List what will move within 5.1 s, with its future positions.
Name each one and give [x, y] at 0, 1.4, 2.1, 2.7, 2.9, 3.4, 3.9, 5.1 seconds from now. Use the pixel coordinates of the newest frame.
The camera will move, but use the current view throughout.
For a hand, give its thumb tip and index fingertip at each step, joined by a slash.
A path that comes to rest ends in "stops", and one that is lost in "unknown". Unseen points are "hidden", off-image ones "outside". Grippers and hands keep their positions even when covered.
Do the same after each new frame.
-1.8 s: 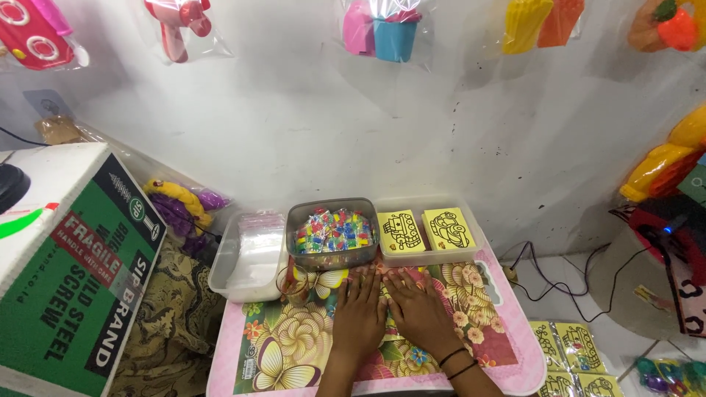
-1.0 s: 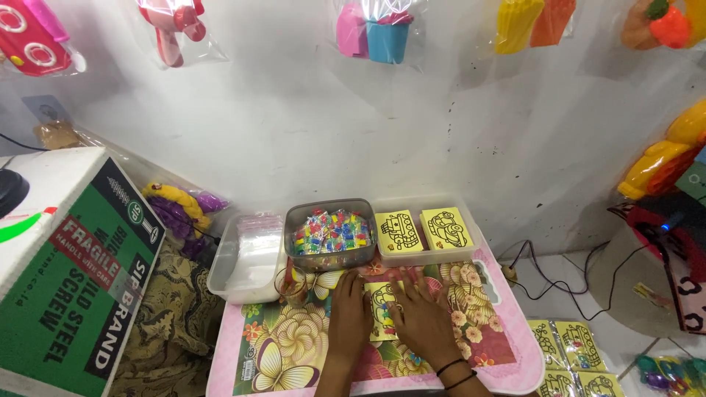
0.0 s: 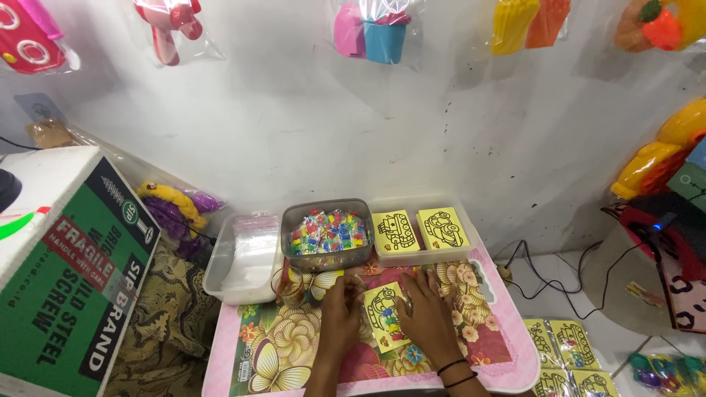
left hand: [361, 301]/[360, 285] [362, 300]/[357, 283] [364, 301]/[358, 287] [367, 295]/[368, 285] [365, 295]/[368, 298] [366, 293]/[366, 304] stops
right hand: [398, 304]/[404, 277] [400, 305]/[409, 306] [412, 299]/[417, 300] [408, 302]/[413, 301] stops

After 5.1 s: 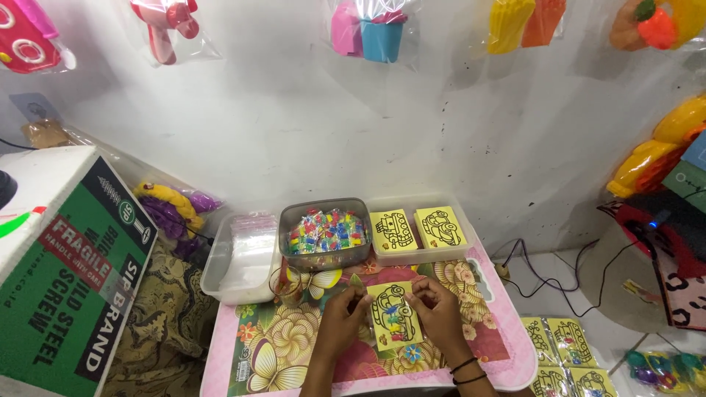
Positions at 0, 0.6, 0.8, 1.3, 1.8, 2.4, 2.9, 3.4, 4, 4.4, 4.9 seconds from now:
bagged yellow car card with colored pieces: [394, 315] [393, 313] [395, 312] [395, 317] [397, 316] [399, 316] [478, 319] [611, 347] [589, 391] [573, 393] outside
left hand: [370, 298]/[369, 302] [369, 296]/[368, 305] [369, 295]/[367, 307] [370, 298]/[368, 294] [365, 294]/[367, 299] [363, 294]/[362, 306] [363, 296]/[365, 303] [359, 293]/[359, 298] [346, 292]/[346, 296] [343, 294]/[344, 296] [344, 292]/[343, 301]
right hand: [407, 299]/[410, 296] [407, 298]/[408, 293] [408, 296]/[410, 294] [406, 299]/[408, 300] [408, 298]/[409, 298] [415, 295]/[411, 294] [502, 300]/[496, 298] [649, 343]/[640, 339] [613, 378]/[605, 376] [588, 377]/[586, 380] outside/[587, 386]

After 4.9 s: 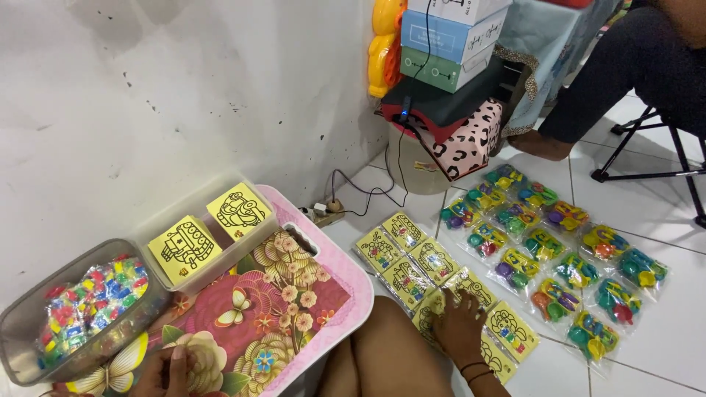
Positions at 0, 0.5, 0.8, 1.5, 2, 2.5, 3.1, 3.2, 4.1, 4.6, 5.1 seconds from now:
bagged yellow car card with colored pieces: [437, 316] [445, 328] [448, 329] [449, 332] [448, 334] [456, 344] [456, 344] hidden hidden hidden hidden
left hand: [179, 353]/[187, 361] [190, 350]/[195, 358] [194, 344]/[201, 353] [198, 345]/[203, 350] [198, 345]/[204, 352] [196, 351]/[205, 351] [174, 369]/[187, 372] [174, 373]/[185, 373] outside outside [7, 392]/[17, 388]
right hand: [433, 318]/[445, 290] [434, 341]/[440, 307] [437, 341]/[446, 303] [440, 338]/[445, 312] [443, 344]/[443, 313] [413, 260]/[413, 237] [198, 359]/[200, 347] [187, 356]/[183, 344] [185, 359]/[184, 344] outside [223, 318]/[208, 338]

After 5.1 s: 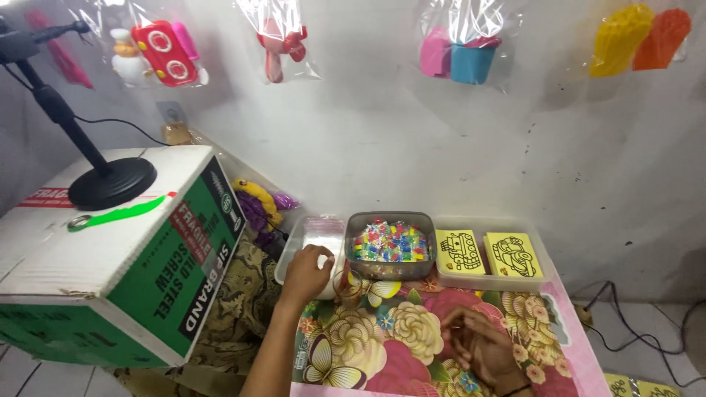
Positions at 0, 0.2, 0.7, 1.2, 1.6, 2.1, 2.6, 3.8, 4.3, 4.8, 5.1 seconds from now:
clear plastic bag: hidden hidden hidden [316, 247] [362, 221] [430, 302] [434, 297] stops
left hand: [330, 261]/[329, 261] [330, 266]/[323, 273] [329, 265]/[323, 273] [327, 257]/[320, 249] [362, 248]/[360, 250] [434, 322]/[423, 326] [409, 324]/[416, 310] [411, 292]/[413, 302] [408, 293]/[405, 310] [408, 296]/[398, 314] [408, 296]/[404, 311]
right hand: [466, 317]/[447, 322] [468, 314]/[449, 299] [446, 361]/[420, 356] [454, 331]/[429, 320] [457, 322]/[433, 315] [453, 312]/[436, 299] [452, 302]/[451, 298] [464, 291]/[459, 291] stops

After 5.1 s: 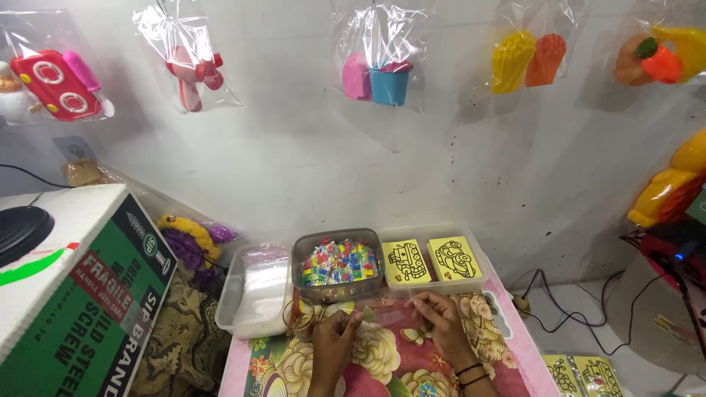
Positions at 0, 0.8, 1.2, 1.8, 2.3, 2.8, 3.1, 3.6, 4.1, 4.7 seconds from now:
left hand: [362, 317]/[359, 333] [367, 321]/[366, 329] [363, 318]/[365, 330] [347, 313]/[362, 332] [346, 313]/[354, 336] [361, 318]/[359, 317] [359, 317]/[359, 321] [356, 314]/[357, 323] stops
right hand: [417, 305]/[410, 303] [414, 313]/[399, 311] [417, 309]/[405, 309] [418, 308]/[404, 297] [414, 312]/[405, 284] [413, 314]/[404, 285] [413, 314]/[403, 285] [425, 304]/[411, 281] [422, 306]/[415, 297] [428, 303]/[420, 291]

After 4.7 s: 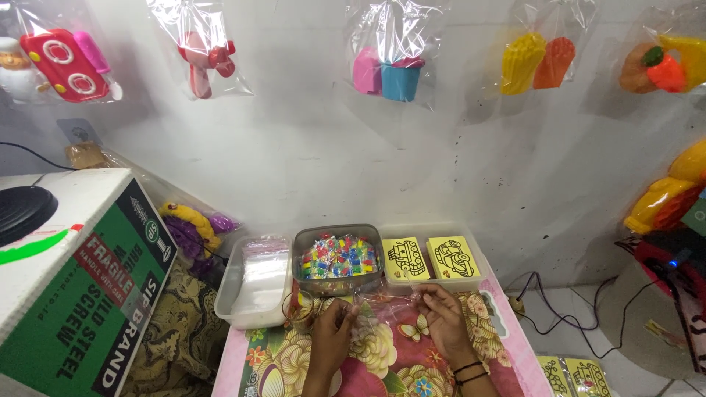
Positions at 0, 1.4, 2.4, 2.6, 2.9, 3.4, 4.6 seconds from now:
yellow car picture card: [452, 258] [440, 249] [436, 249] [430, 264] [425, 291] [434, 295] [432, 312]
right hand: [427, 299]/[419, 287] [432, 268]/[443, 258] [457, 256]/[447, 252] [461, 271]/[445, 262] [437, 299]/[433, 279] [446, 296]/[445, 276] [442, 302]/[435, 285]

